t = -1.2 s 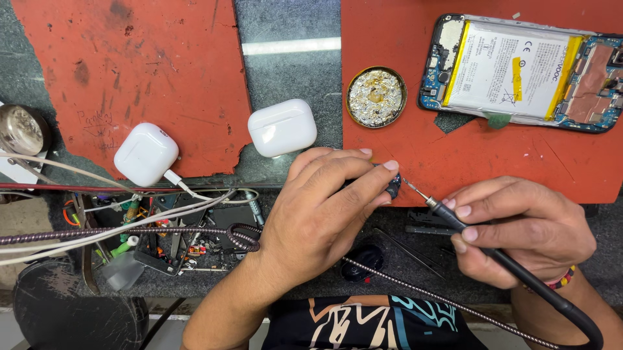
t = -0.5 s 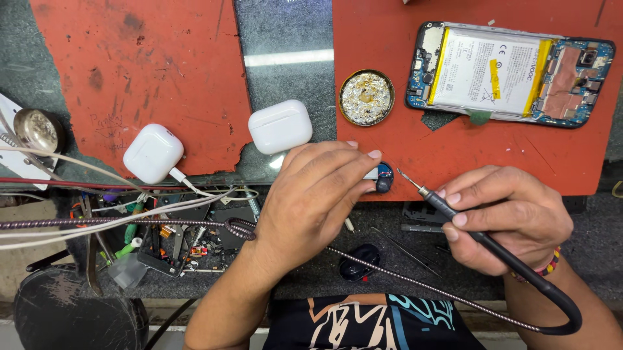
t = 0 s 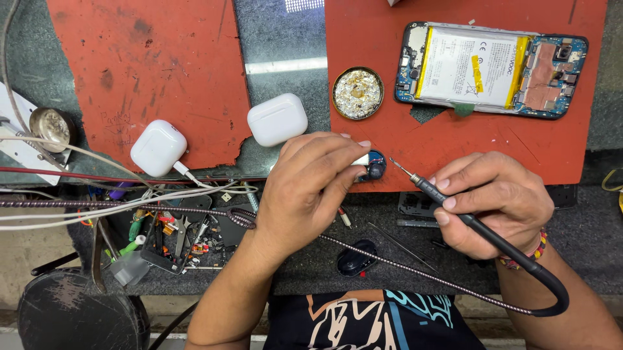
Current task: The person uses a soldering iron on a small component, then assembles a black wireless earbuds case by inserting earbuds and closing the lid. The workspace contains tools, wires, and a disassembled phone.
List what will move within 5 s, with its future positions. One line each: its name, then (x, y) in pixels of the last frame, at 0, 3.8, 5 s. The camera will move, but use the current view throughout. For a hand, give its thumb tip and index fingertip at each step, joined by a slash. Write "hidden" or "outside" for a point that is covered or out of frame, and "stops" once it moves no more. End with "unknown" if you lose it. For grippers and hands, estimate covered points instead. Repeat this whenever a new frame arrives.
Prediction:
black earbuds case inner tray with battery: (371, 165) (341, 195) (372, 196)
left hand: (362, 174)/(364, 146) outside (371, 221)/(372, 170)
right hand: (437, 210)/(452, 203) (369, 235)/(373, 197) (397, 202)/(399, 178)

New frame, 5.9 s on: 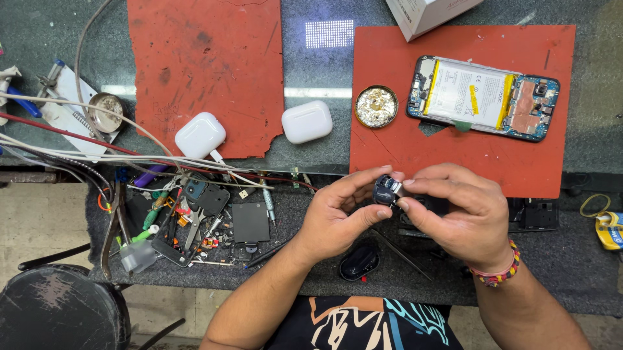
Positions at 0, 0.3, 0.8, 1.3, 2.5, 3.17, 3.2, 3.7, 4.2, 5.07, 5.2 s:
black earbuds case inner tray with battery: (388, 191) (388, 191) (384, 188) (392, 190) (325, 179) (338, 197) (338, 197) (343, 199) (349, 202) (363, 231) (363, 235)
red charging cable with white plug: (161, 160) (161, 160) (161, 160) (161, 160) (183, 162) (193, 154) (193, 154) (195, 155) (197, 154) (204, 160) (204, 161)
left hand: (385, 213)/(389, 168) (387, 213)/(390, 169) (378, 201)/(373, 165) (376, 206)/(376, 178) (320, 175)/(325, 153) (328, 191)/(345, 172) (329, 192)/(345, 172) (335, 195)/(347, 172) (341, 198)/(353, 176) (367, 248)/(362, 215) (366, 251)/(364, 220)
right hand: (405, 204)/(410, 186) (405, 202)/(408, 188) (391, 213)/(393, 176) (402, 205)/(405, 180) (356, 234)/(338, 231) (360, 225)/(355, 211) (360, 225)/(355, 211) (359, 225)/(354, 210) (359, 225)/(357, 212) (358, 227)/(361, 208) (358, 231)/(365, 210)

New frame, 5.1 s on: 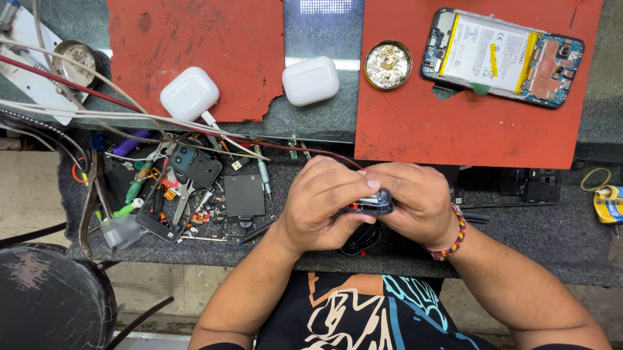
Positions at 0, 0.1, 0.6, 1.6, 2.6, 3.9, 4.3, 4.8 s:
black earbuds case inner tray with battery: (371, 202) (371, 206) (372, 213) (362, 181) (364, 185) (357, 187) (361, 187) (364, 189)
red charging cable with white plug: (190, 126) (191, 126) (197, 125) (204, 119) (199, 121) (208, 117) (211, 119) (213, 123)
left hand: (376, 220)/(372, 183) (375, 223)/(374, 189) (373, 223)/(376, 193) (369, 196)/(360, 158) (371, 205)/(362, 168) (353, 194)/(360, 161) (360, 194)/(363, 158) (359, 195)/(365, 161)
right hand: (362, 199)/(367, 178) (363, 203)/(371, 180) (370, 200)/(380, 182) (379, 191)/(376, 172) (376, 197)/(378, 181) (381, 208)/(383, 198) (382, 207)/(386, 200) (386, 209)/(390, 203)

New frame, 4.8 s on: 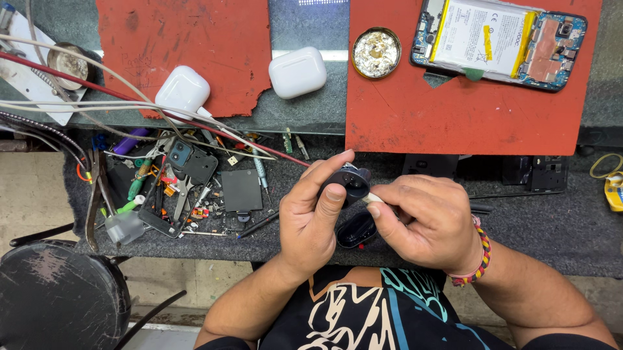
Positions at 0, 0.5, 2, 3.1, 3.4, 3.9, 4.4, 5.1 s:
black earbuds case inner tray with battery: (348, 183) (395, 254) (352, 292) (364, 196) (356, 194) (355, 191) (358, 191) (359, 184)
red charging cable with white plug: (190, 121) (192, 122) (194, 151) (187, 129) stops
black wireless earbud: hidden hidden (432, 222) (378, 222) (354, 200) (344, 195) (352, 201) (371, 194)
left hand: (341, 189)/(349, 154) (383, 267)/(381, 229) (350, 305)/(351, 271) (345, 178)/(368, 172) (345, 181)/(368, 173) (344, 179)/(368, 169) (348, 195)/(366, 167) (342, 190)/(357, 161)
right hand: (371, 202)/(375, 196) (384, 246)/(387, 231) (355, 306)/(360, 280) (385, 231)/(392, 207) (353, 205)/(360, 185) (351, 210)/(357, 192) (359, 208)/(367, 193) (390, 195)/(387, 185)

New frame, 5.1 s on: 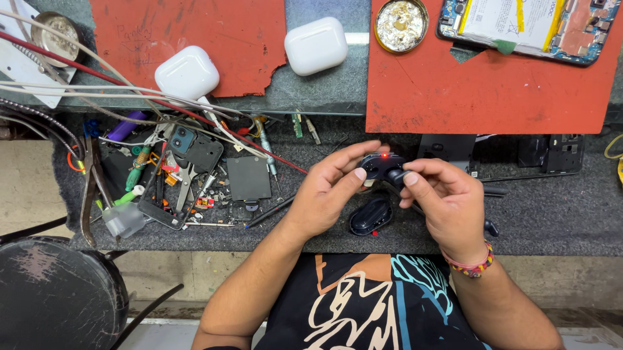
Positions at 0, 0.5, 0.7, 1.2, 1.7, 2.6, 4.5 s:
black wireless earbud: (396, 176) (396, 177) hidden hidden hidden (386, 169) hidden
left hand: (362, 173)/(377, 143) (361, 175)/(377, 145) (365, 184)/(383, 150) (377, 188)/(380, 147) (371, 188)/(375, 161) (365, 177)/(363, 153) outside
right hand: (410, 177)/(407, 168) (403, 178)/(411, 148) (400, 186)/(401, 163) (402, 190)/(403, 169) (364, 190)/(363, 179) (414, 214)/(424, 198) (398, 319)/(402, 314)

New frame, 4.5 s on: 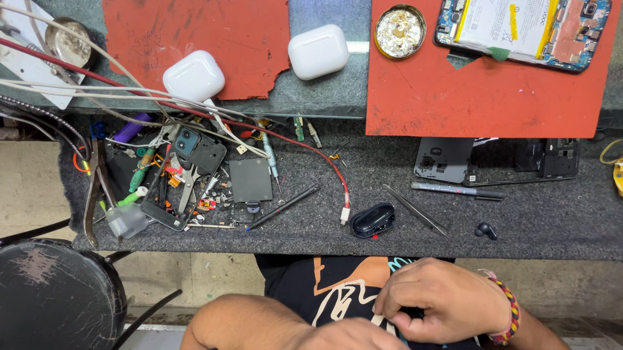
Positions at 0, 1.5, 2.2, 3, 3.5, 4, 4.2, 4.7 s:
black earbuds case inner tray with battery: hidden (391, 218) (384, 195) (404, 208) (405, 213) (404, 212) (404, 214) (397, 224)
black wireless earbud: hidden (414, 215) (400, 191) (412, 203) (420, 211) (421, 211) (420, 213) (410, 227)
black wireless earbud: (486, 230) hidden (489, 227) (401, 222) (391, 223) (388, 219) (390, 223) (380, 228)
left hand: outside (386, 236)/(369, 213) (374, 210)/(372, 175) (383, 213)/(404, 192) (399, 236)/(405, 196) (391, 229)/(398, 186) (378, 213)/(401, 192) (375, 212)/(402, 205)
right hand: (397, 322)/(401, 317) (417, 232)/(431, 218) (476, 233)/(485, 220) (403, 237)/(415, 234) (413, 230)/(430, 212) (427, 221)/(431, 196) (430, 222)/(432, 199) (411, 247)/(420, 214)

